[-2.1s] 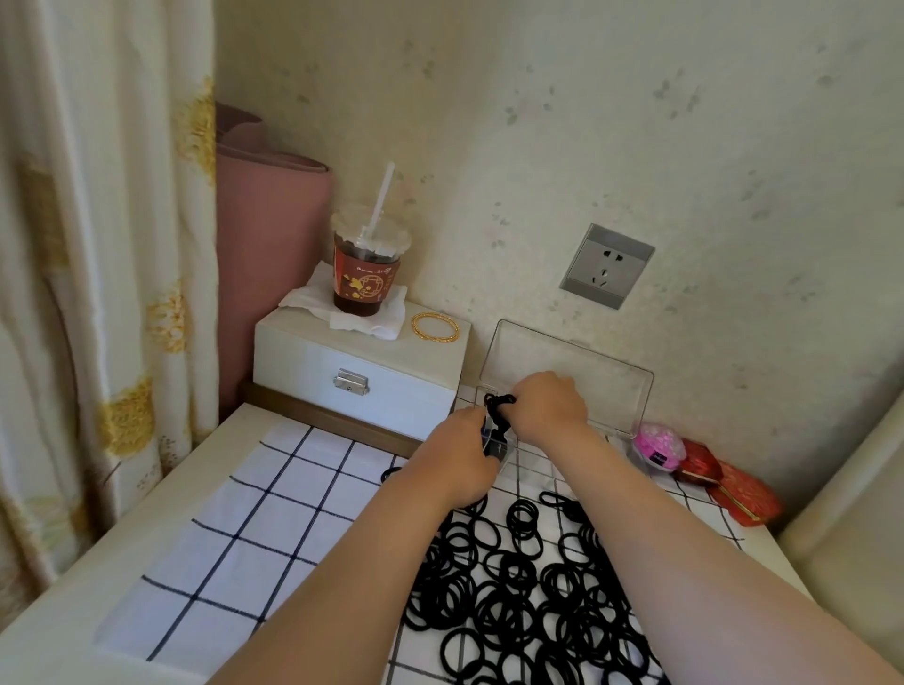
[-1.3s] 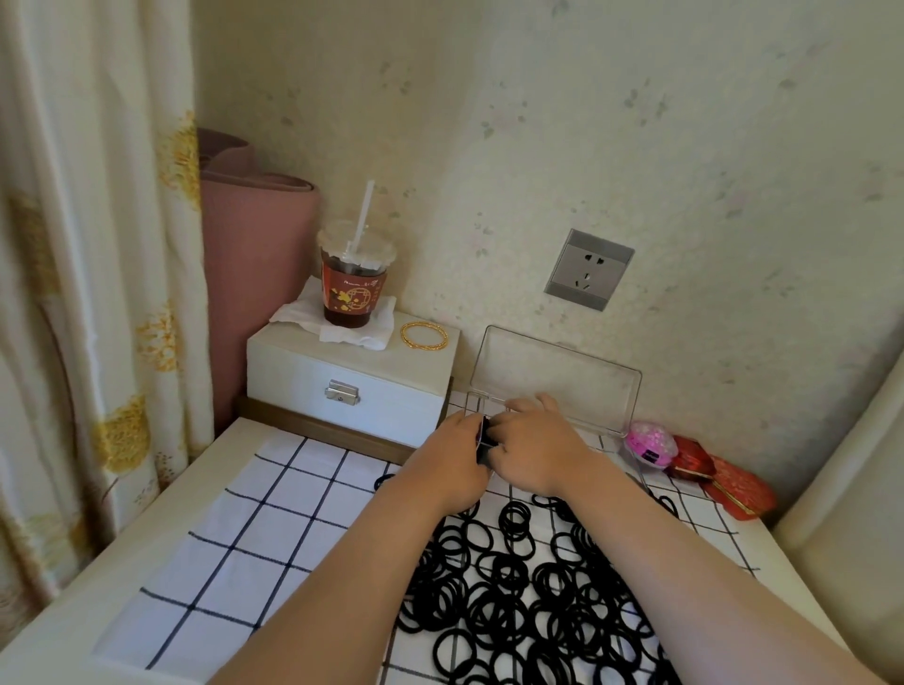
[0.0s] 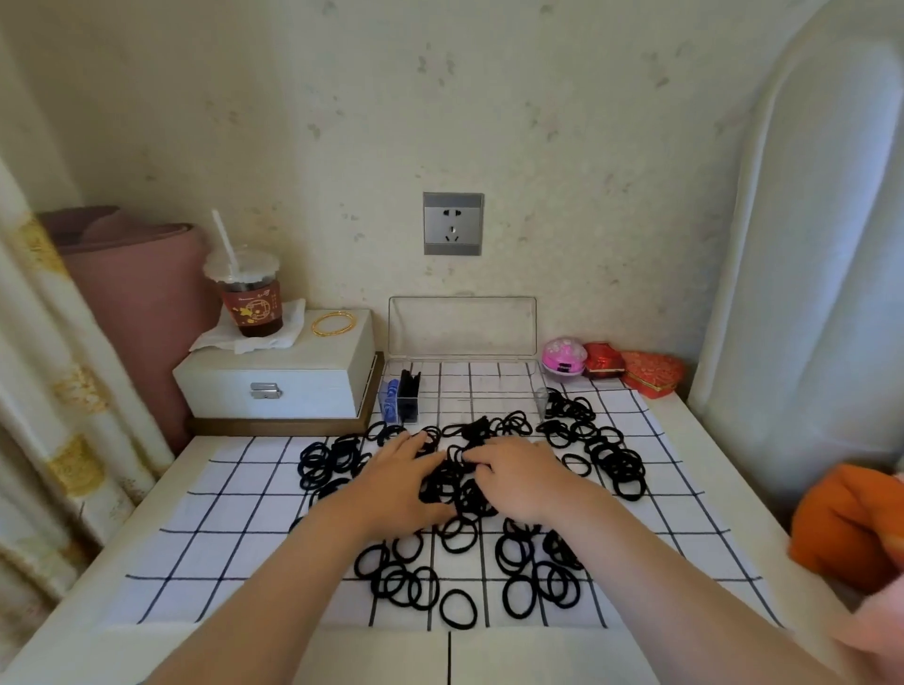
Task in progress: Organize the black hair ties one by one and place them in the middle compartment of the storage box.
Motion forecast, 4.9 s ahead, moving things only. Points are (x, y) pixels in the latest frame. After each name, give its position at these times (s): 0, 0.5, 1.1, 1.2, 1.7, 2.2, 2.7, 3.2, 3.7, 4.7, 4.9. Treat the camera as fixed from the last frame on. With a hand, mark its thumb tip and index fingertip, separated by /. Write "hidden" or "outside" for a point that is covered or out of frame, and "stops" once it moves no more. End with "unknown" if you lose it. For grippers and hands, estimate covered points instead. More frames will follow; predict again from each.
bunch of black hair ties: hidden (467, 443) (469, 428) (460, 417) (454, 420) (449, 420) (427, 427) (427, 432) (443, 422) (437, 423) (441, 394)
left hand: (458, 506)/(445, 439) (456, 458)/(465, 427) (425, 409)/(429, 414) (427, 416)/(430, 417) (448, 421)/(461, 415) (447, 421)/(449, 407) (425, 419)/(429, 411) (424, 422)/(433, 410) (437, 414)/(445, 408) (427, 412)/(427, 395) (396, 390)/(404, 375)
right hand: (477, 463)/(461, 449) (462, 455)/(454, 442) (466, 426)/(461, 420) (459, 415)/(454, 408) (449, 413)/(455, 410) (442, 419)/(438, 423) (485, 415)/(469, 415) (484, 447)/(487, 455) (452, 414)/(445, 417) (426, 418)/(426, 422) (433, 388)/(436, 394)

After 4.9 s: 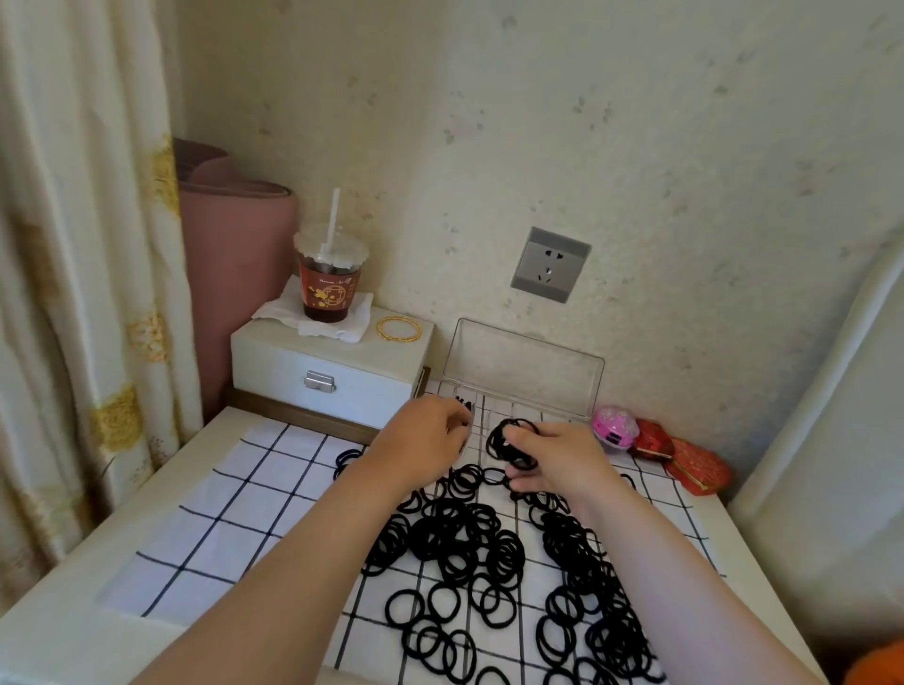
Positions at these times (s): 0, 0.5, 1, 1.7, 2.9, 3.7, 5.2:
bunch of black hair ties: (514, 442) (484, 423) (478, 426) (474, 430) (483, 422) stops
bunch of black hair ties: hidden hidden hidden hidden (514, 461) (450, 475) (465, 461)
left hand: (465, 423)/(472, 408) (457, 449)/(459, 401) (467, 449)/(467, 403) (468, 450)/(470, 410) (527, 478)/(532, 446) (447, 478)/(446, 486) (464, 448)/(473, 462)
right hand: (504, 432)/(505, 439) (480, 422)/(495, 434) (485, 409)/(487, 402) (488, 437)/(482, 448) (511, 457)/(507, 447) (446, 469)/(449, 452) (466, 458)/(459, 465)

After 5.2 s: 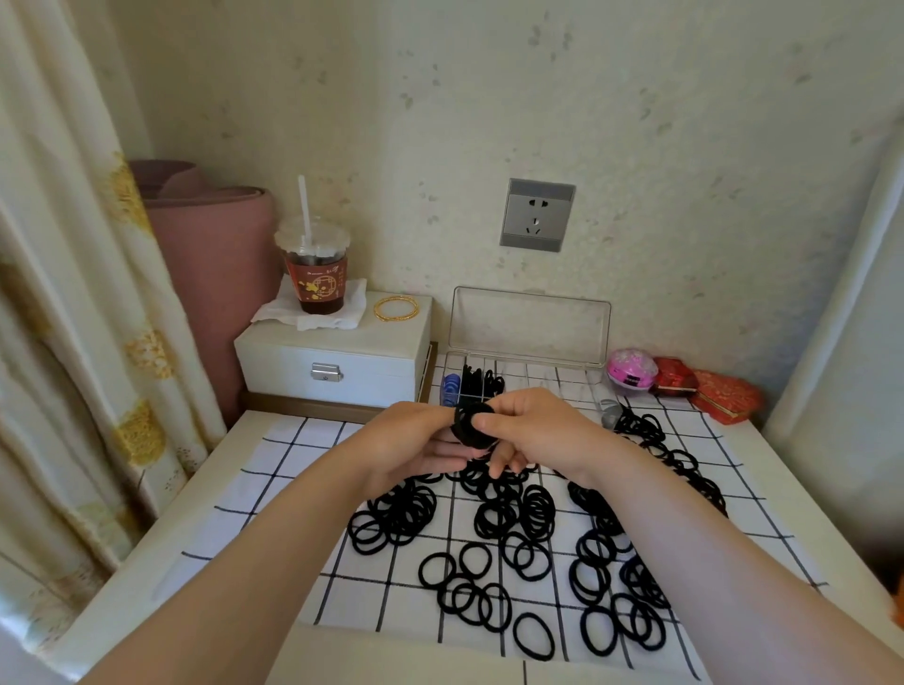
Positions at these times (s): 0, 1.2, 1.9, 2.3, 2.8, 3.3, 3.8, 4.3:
bunch of black hair ties: (475, 424) (477, 411) (480, 426) (488, 423) (522, 367) (487, 382) (489, 377) (482, 391)
left hand: (470, 412)/(483, 424) (430, 419)/(428, 418) (478, 413)/(492, 418) (486, 411)/(481, 406) (468, 377)/(478, 361) (482, 400)/(477, 355) (489, 407)/(483, 357) (487, 410)/(480, 358)
right hand: (474, 421)/(469, 429) (476, 407)/(474, 409) (476, 422)/(476, 412) (490, 425)/(483, 419) (516, 358)/(523, 361) (499, 370)/(504, 377) (506, 363)/(500, 356) (491, 395)/(500, 410)

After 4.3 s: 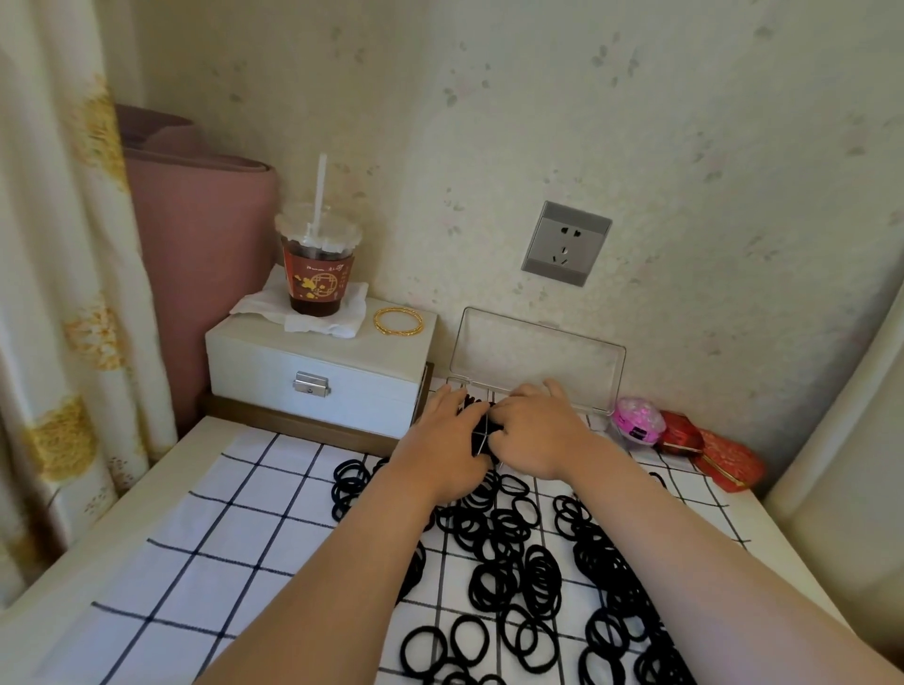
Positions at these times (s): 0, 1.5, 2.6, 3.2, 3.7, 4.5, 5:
bunch of black hair ties: hidden hidden (531, 639) (515, 597) outside (408, 552) (457, 524)
bunch of black hair ties: hidden (440, 661) outside (461, 654) (400, 529) (377, 541) (409, 518)
left hand: (490, 450)/(486, 390) (447, 644)/(456, 634) (474, 677)/(496, 679) (462, 633)/(462, 629) (391, 530)/(417, 503) (372, 534)/(396, 497) (424, 517)/(420, 490)
right hand: (496, 434)/(502, 451) (484, 629)/(475, 636) (535, 620)/(496, 628) (520, 592)/(504, 585) (507, 670)/(477, 673) (418, 546)/(414, 530) (468, 520)/(441, 506)

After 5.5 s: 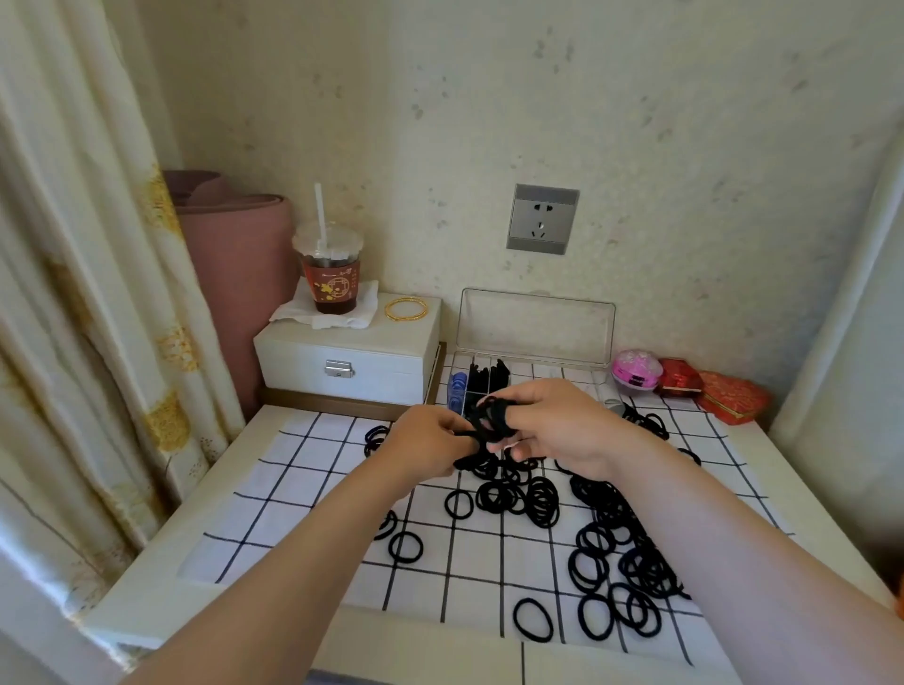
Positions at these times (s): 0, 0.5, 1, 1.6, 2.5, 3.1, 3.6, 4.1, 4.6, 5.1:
bunch of black hair ties: (492, 419) (493, 430) (495, 432) (496, 425) (512, 418) (536, 370) (512, 388) (518, 387) (519, 396) (517, 398)
bunch of black hair ties: (470, 451) (488, 435) hidden hidden hidden hidden hidden hidden hidden hidden
left hand: (480, 441)/(482, 438) (481, 431)/(497, 431) (485, 404)/(502, 422) (491, 417)/(508, 403) (509, 403)/(505, 397) (480, 367)/(497, 357) (506, 394)/(511, 361) (503, 389)/(507, 353) (515, 411)/(523, 378) (498, 396)/(506, 358)
right hand: (501, 423)/(480, 412) (505, 427)/(490, 422) (503, 431)/(485, 419) (494, 415)/(489, 408) (511, 408)/(502, 411) (526, 365)/(534, 368) (522, 386)/(531, 395) (540, 386)/(515, 389) (557, 372)/(523, 369) (537, 393)/(523, 403)

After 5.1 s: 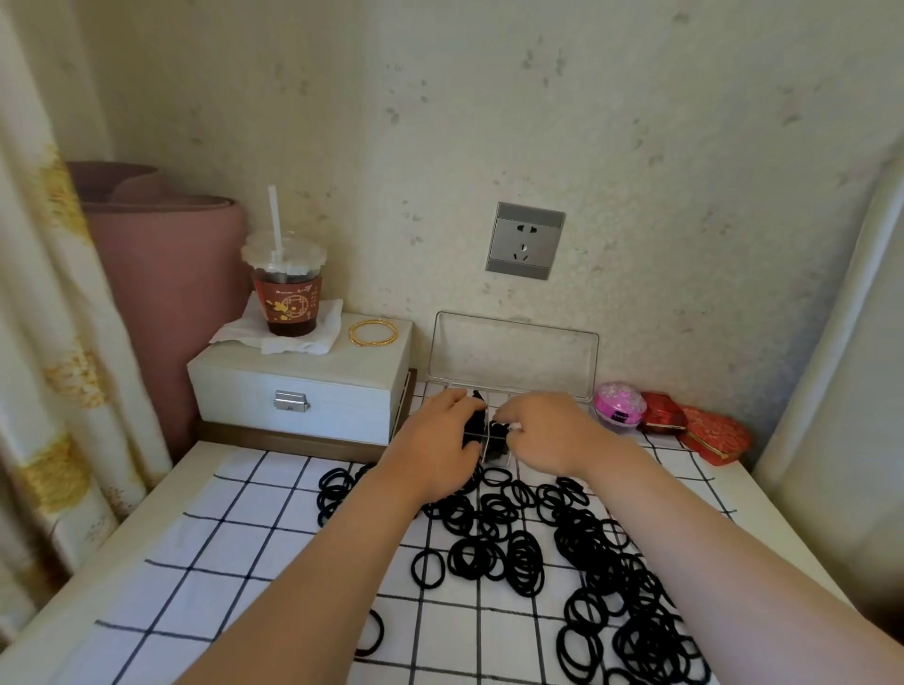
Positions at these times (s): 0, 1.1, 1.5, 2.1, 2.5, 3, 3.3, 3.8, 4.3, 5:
bunch of black hair ties: hidden (395, 582) (401, 551) (410, 510) (374, 484) (393, 526) (394, 532) (416, 494) (439, 501) (434, 491)
bunch of black hair ties: hidden (490, 673) (445, 535) (461, 512) (435, 504) (445, 488) (459, 504) (497, 516) (504, 563) (501, 489)
left hand: (475, 436)/(485, 393) (401, 595)/(413, 569) (401, 609)/(377, 486) (423, 514)/(436, 486) (371, 491)/(369, 487) (403, 522)/(410, 523) (387, 542)/(407, 520) (405, 479)/(404, 504) (458, 480)/(426, 515) (447, 472)/(437, 500)
right hand: (519, 434)/(502, 443) (481, 669)/(474, 661) (440, 543)/(418, 510) (472, 513)/(443, 502) (427, 523)/(451, 525) (443, 491)/(461, 504) (443, 508)/(469, 515) (498, 514)/(480, 513) (506, 563)/(470, 522) (497, 494)/(478, 492)

